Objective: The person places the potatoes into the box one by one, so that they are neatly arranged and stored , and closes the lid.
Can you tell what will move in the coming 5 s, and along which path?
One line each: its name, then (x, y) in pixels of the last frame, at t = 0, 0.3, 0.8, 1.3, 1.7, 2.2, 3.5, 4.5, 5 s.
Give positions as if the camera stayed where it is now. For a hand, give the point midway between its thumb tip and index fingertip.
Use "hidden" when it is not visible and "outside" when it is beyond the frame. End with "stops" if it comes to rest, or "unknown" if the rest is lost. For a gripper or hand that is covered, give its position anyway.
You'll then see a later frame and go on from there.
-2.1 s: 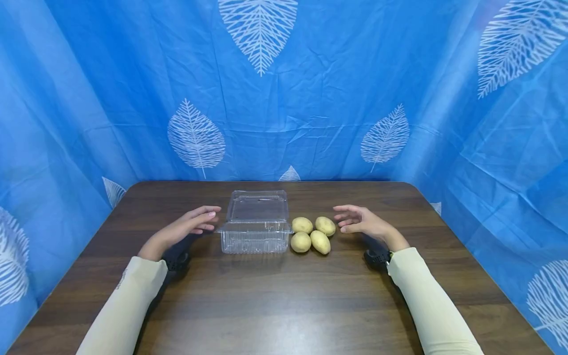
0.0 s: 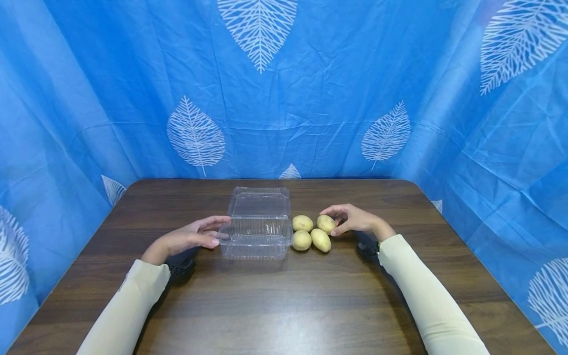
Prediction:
clear plastic clamshell box: (257, 225) (257, 222) (257, 219) (257, 217) (258, 214) stops
yellow potato: (326, 224) (326, 223) (327, 220) (327, 217) (326, 216) (324, 216) (317, 214) (305, 215) (300, 217)
right hand: (328, 226) (328, 225) (329, 220) (329, 217) (329, 217) (327, 216) (319, 215) (307, 216) (302, 217)

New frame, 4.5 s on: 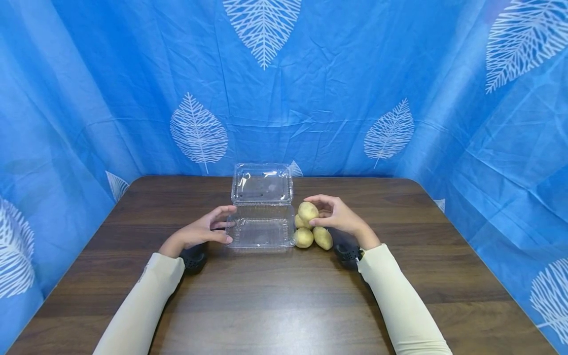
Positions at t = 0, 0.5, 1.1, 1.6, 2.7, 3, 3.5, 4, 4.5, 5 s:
yellow potato: (308, 212) (303, 213) (296, 214) (288, 216) (275, 218) (272, 219) (267, 221) (263, 223) (260, 223) (251, 228)
right hand: (309, 213) (304, 214) (297, 215) (289, 216) (276, 218) (273, 220) (268, 222) (264, 223) (260, 224) (251, 229)

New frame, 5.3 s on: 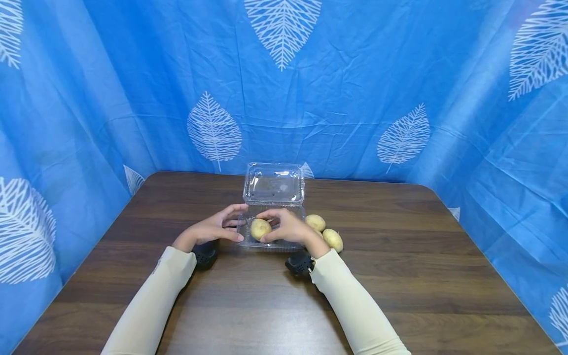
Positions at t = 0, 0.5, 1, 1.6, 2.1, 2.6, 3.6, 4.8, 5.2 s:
right hand: (260, 230) (257, 232) (254, 233) (254, 233) (255, 232) (259, 229) (281, 222) (310, 218) (315, 220)

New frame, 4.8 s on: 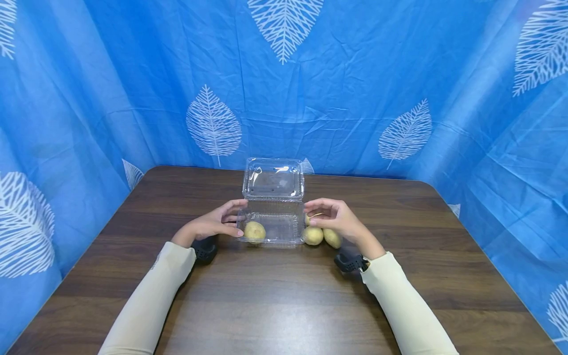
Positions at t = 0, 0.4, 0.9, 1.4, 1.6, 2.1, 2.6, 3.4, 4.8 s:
right hand: (310, 215) (315, 216) (329, 213) (335, 215) (336, 218) (335, 222) (335, 229) (334, 237) (336, 232)

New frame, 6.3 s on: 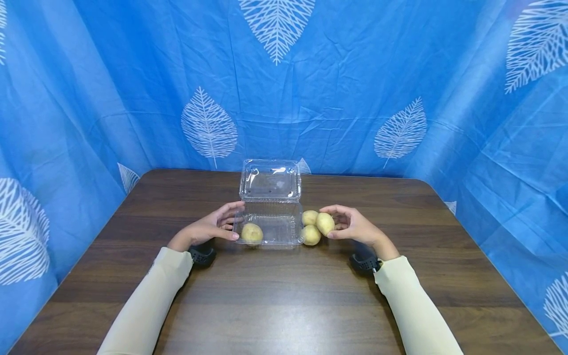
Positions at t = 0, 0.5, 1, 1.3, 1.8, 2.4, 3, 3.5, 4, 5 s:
yellow potato: (325, 224) (321, 223) (313, 222) (308, 221) (304, 219) (296, 213) (287, 212) (280, 213) (274, 212) (265, 214)
right hand: (327, 225) (322, 224) (314, 222) (310, 221) (305, 219) (296, 214) (289, 212) (281, 213) (276, 212) (266, 215)

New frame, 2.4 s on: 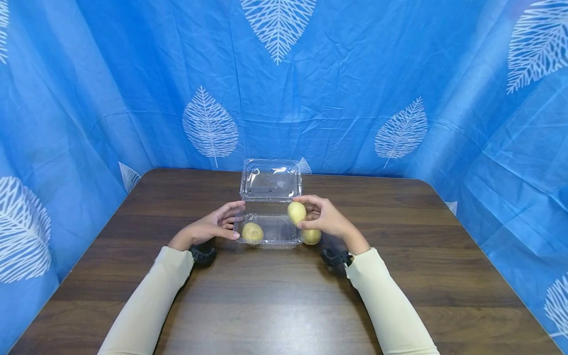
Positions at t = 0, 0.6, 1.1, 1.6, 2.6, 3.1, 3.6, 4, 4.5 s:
yellow potato: (296, 213) (288, 211) (280, 212) (275, 211) (265, 213) (261, 216) (257, 216) (253, 215) (252, 216)
right hand: (297, 214) (289, 212) (282, 212) (276, 212) (267, 214) (263, 216) stops

